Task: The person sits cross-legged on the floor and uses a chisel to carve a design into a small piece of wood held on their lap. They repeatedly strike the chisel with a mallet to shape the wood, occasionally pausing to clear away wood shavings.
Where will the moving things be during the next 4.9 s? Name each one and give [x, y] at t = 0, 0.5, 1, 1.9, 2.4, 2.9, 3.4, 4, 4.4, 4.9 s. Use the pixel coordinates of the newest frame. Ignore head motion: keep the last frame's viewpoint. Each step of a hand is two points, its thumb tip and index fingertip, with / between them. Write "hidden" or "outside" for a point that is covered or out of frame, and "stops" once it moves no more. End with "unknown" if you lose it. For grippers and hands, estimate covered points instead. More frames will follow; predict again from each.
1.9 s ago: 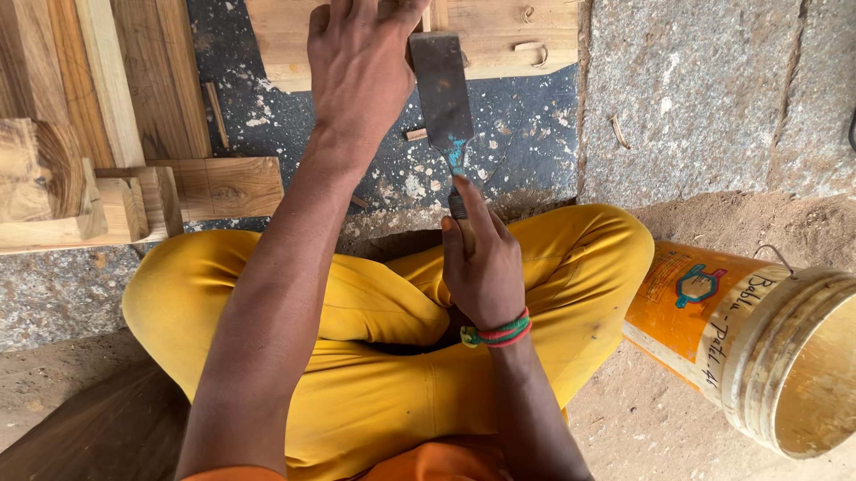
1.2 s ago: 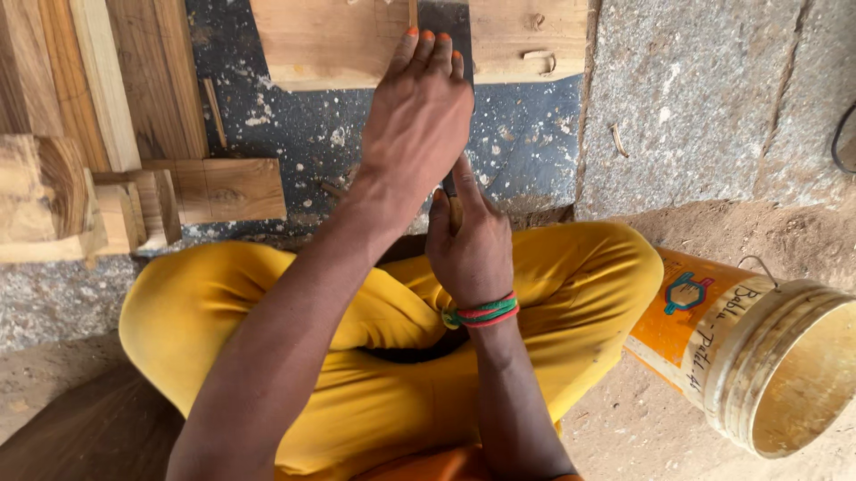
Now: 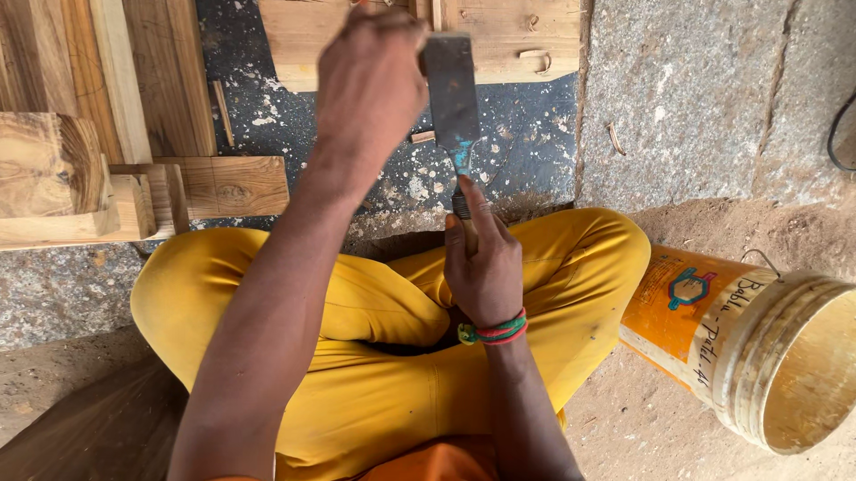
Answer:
wide chisel with wooden handle: [460, 147] [447, 118] [445, 81] [495, 138] [496, 141] [468, 163] [454, 135] [450, 115] [535, 121] [519, 139]
left hand: [405, 57]/[417, 36] [430, 67]/[430, 60] [410, 50]/[445, 1] [433, 61]/[441, 29] [432, 53]/[442, 21] unknown
right hand: [454, 220]/[467, 176] [437, 177]/[448, 124] [433, 151]/[448, 100] [482, 198]/[493, 166] [482, 202]/[495, 172] [460, 229]/[476, 191] [443, 204]/[460, 153] [439, 160]/[455, 107] [499, 186]/[528, 145] [494, 201]/[519, 170]

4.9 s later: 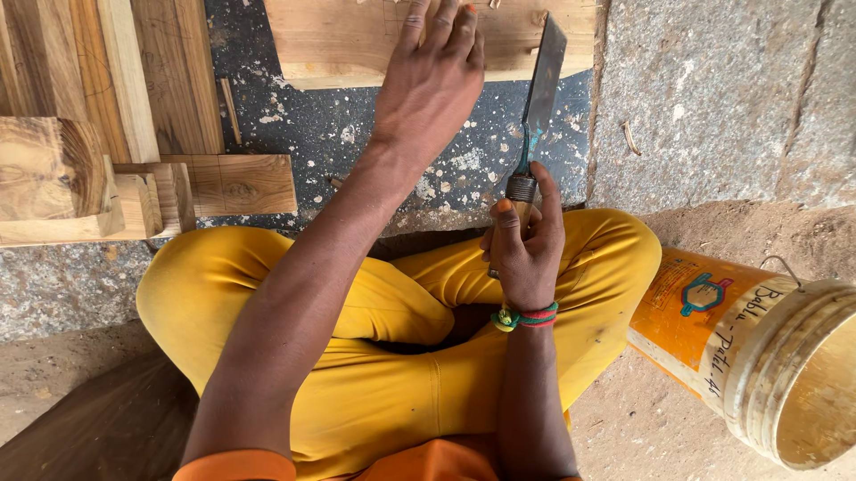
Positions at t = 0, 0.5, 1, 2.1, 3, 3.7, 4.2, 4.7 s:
wide chisel with wooden handle: [531, 136] [513, 141] [487, 158] [507, 157] [483, 162] [466, 155] [466, 154] [477, 152]
left hand: [458, 60]/[469, 31] [428, 32]/outside [401, 49]/outside [450, 55]/[468, 14] [417, 41]/outside [428, 48]/[437, 12] [429, 42]/[434, 20] [426, 37]/[433, 8]
right hand: [502, 201]/[530, 168] [488, 210]/[514, 173] [472, 226]/[496, 188] [488, 220]/[511, 187] [472, 229]/[493, 191] [461, 226]/[477, 185] [460, 224]/[476, 183] [475, 214]/[488, 181]

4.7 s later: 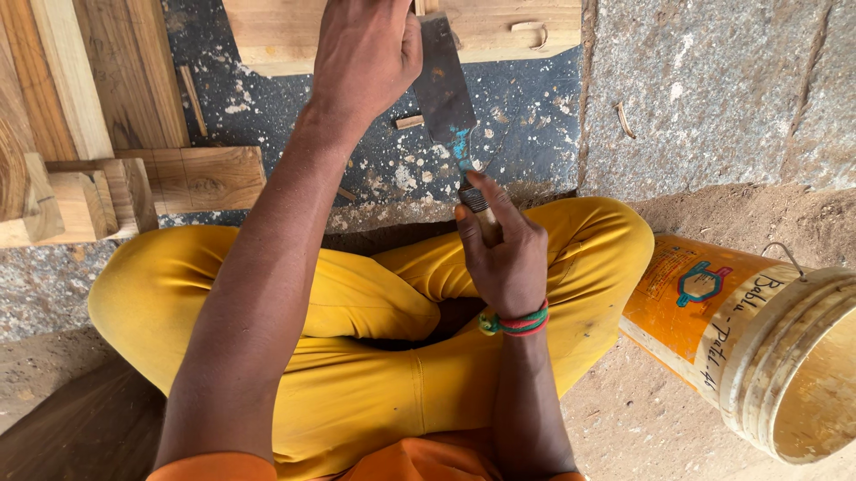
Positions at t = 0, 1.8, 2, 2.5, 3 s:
wide chisel with wooden handle: [459, 143] [453, 143] [437, 146] [429, 115] [430, 86]
thin pale wood strip: [420, 7] outside stops
left hand: [405, 17]/outside [459, 64]/[487, 4] [507, 132]/[544, 127] [527, 62]/[551, 60] [510, 6]/[518, 7]
right hand: [457, 209]/[472, 174] [450, 206]/[461, 167] [433, 213]/[446, 174] [420, 179]/[433, 135] [428, 140]/[436, 91]

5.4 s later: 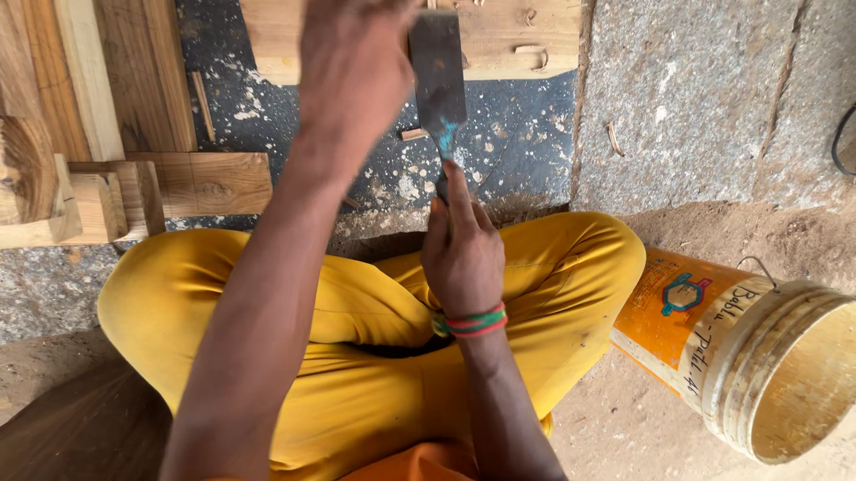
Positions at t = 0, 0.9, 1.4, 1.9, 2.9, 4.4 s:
wide chisel with wooden handle: [445, 134] [503, 152] [454, 166] [443, 131] [456, 170] [507, 138]
thin pale wood strip: [432, 4] [432, 4] [432, 4] [434, 12] [437, 28] hidden
left hand: [405, 43]/[430, 8] [365, 31]/outside [410, 75]/[426, 55] [433, 87]/[436, 56] [394, 62]/[424, 24] [422, 41]/[440, 7]
right hand: [440, 200]/[452, 157] [490, 220]/[506, 182] [447, 227]/[459, 186] [436, 191]/[452, 147] [452, 233]/[464, 192] [500, 198]/[507, 168]

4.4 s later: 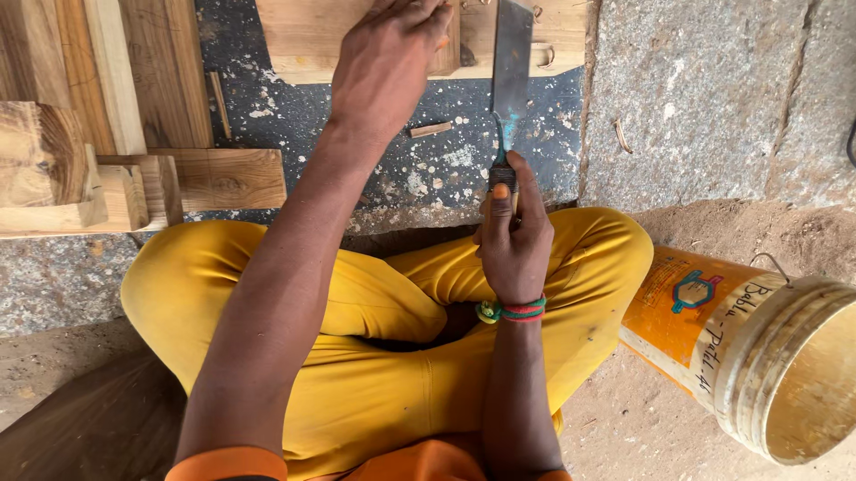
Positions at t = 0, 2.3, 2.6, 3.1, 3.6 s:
wide chisel with wooden handle: [506, 124] [450, 146] [440, 119] [500, 111] [485, 158]
right hand: [499, 185]/[507, 156] [446, 212]/[457, 168] [441, 188]/[444, 150] [485, 176]/[496, 141] [480, 220]/[493, 185]

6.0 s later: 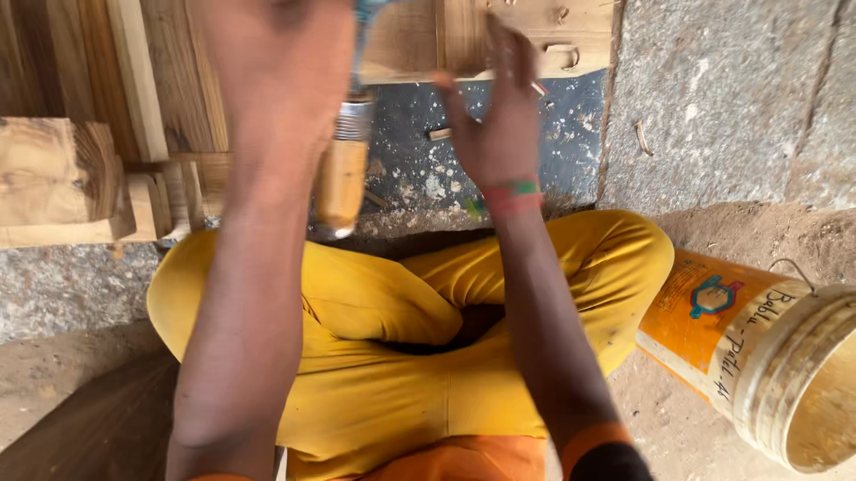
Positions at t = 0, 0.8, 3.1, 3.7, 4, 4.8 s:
wide chisel with wooden handle: [358, 60] [334, 35] hidden [412, 77] [501, 132] [585, 164]
thin pale wood strip: hidden hidden hidden [347, 12] [456, 67] [461, 7]
small rectangular wooden block: [461, 35] [466, 17] [480, 32] [473, 29] stops
right hand: [455, 79]/[494, 22] [477, 70]/[502, 26] [469, 84]/[481, 13] [479, 122]/[519, 60] [499, 230]/[489, 207] [554, 244]/[536, 218]

